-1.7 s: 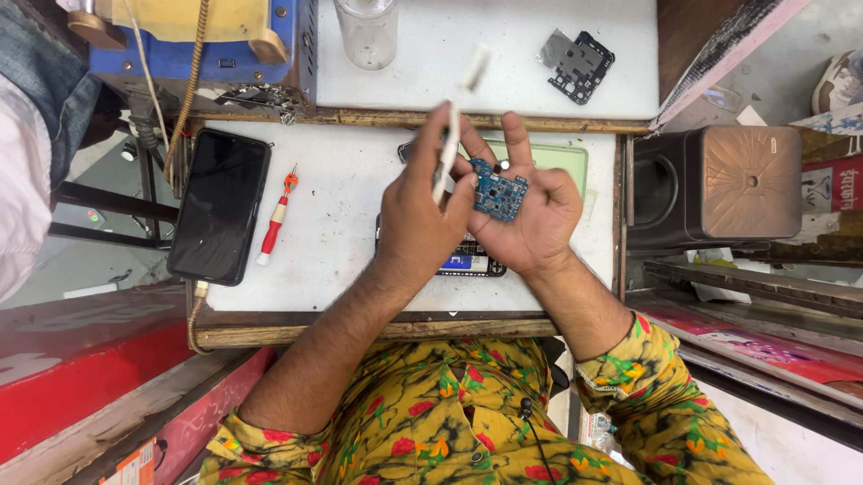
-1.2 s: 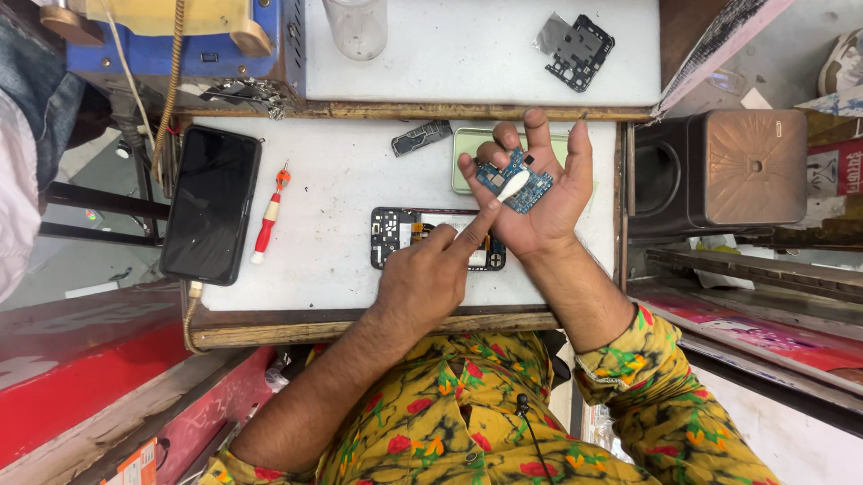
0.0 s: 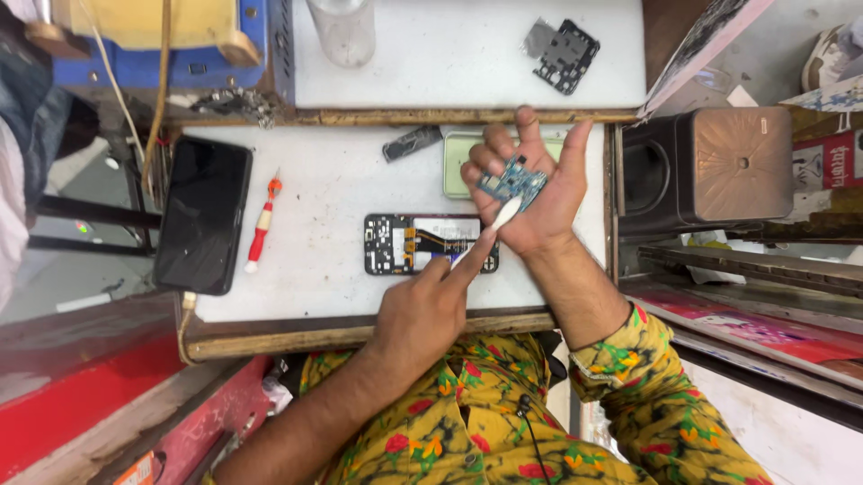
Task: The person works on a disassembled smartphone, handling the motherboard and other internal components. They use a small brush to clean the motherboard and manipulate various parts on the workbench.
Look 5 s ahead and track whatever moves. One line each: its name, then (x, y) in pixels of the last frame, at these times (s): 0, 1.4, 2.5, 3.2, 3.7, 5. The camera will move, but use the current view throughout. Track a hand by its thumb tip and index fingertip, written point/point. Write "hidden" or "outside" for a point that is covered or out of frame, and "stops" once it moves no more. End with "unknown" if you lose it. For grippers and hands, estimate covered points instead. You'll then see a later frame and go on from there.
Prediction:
blue phone motherboard: (512, 186) (511, 180) (528, 177) (521, 180) (518, 174) (532, 166)
white cleaning toothbrush: (488, 234) (486, 210) (498, 229) (494, 234) (368, 153) hidden
left hand: (466, 275)/(497, 222) (460, 258)/(488, 211) (479, 262)/(511, 210) (472, 270)/(506, 216) (373, 201)/(359, 146) unknown
right hand: (586, 121)/(519, 122) (586, 116)/(524, 114) (606, 106)/(539, 113) (597, 111)/(533, 119) (598, 113)/(538, 117) (615, 104)/(551, 110)

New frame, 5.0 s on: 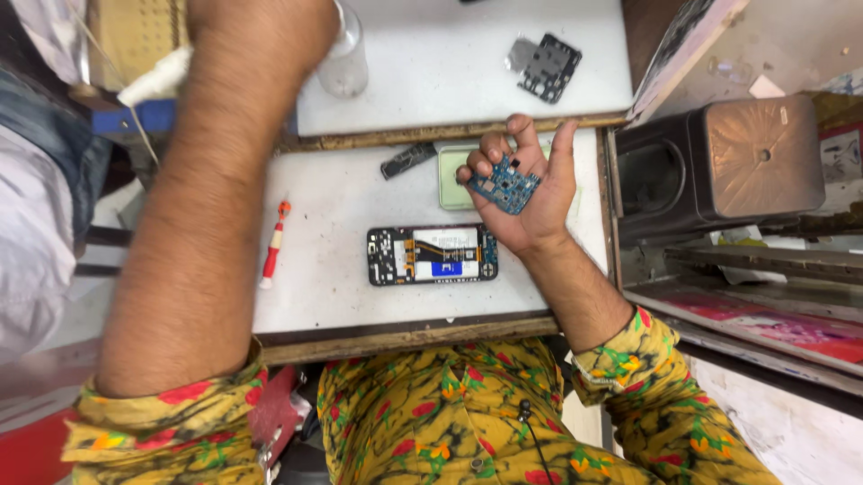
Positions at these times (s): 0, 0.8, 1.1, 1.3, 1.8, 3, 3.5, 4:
white cleaning toothbrush: hidden (430, 226) (488, 220) (488, 212) (500, 219) (481, 235) (479, 229) (487, 231)
right hand: (576, 123)/(515, 134) (581, 123)/(520, 127) (585, 124)/(522, 124) (591, 124)/(528, 116) (592, 130)/(522, 113) (588, 133)/(523, 109) (583, 136)/(518, 114) (580, 138)/(519, 117)

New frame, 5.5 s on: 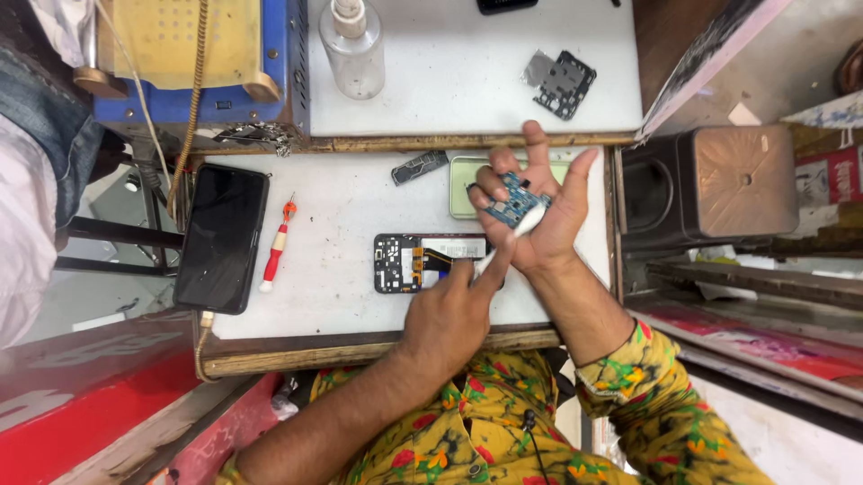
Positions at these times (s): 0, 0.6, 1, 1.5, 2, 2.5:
white cleaning toothbrush: (504, 247) (498, 252) (495, 251) (492, 241) (484, 234) (469, 235)
left hand: (478, 288)/(511, 236) (468, 290)/(504, 239) (469, 288)/(502, 236) (460, 286)/(493, 233) (463, 286)/(488, 234) (441, 277)/(473, 229)

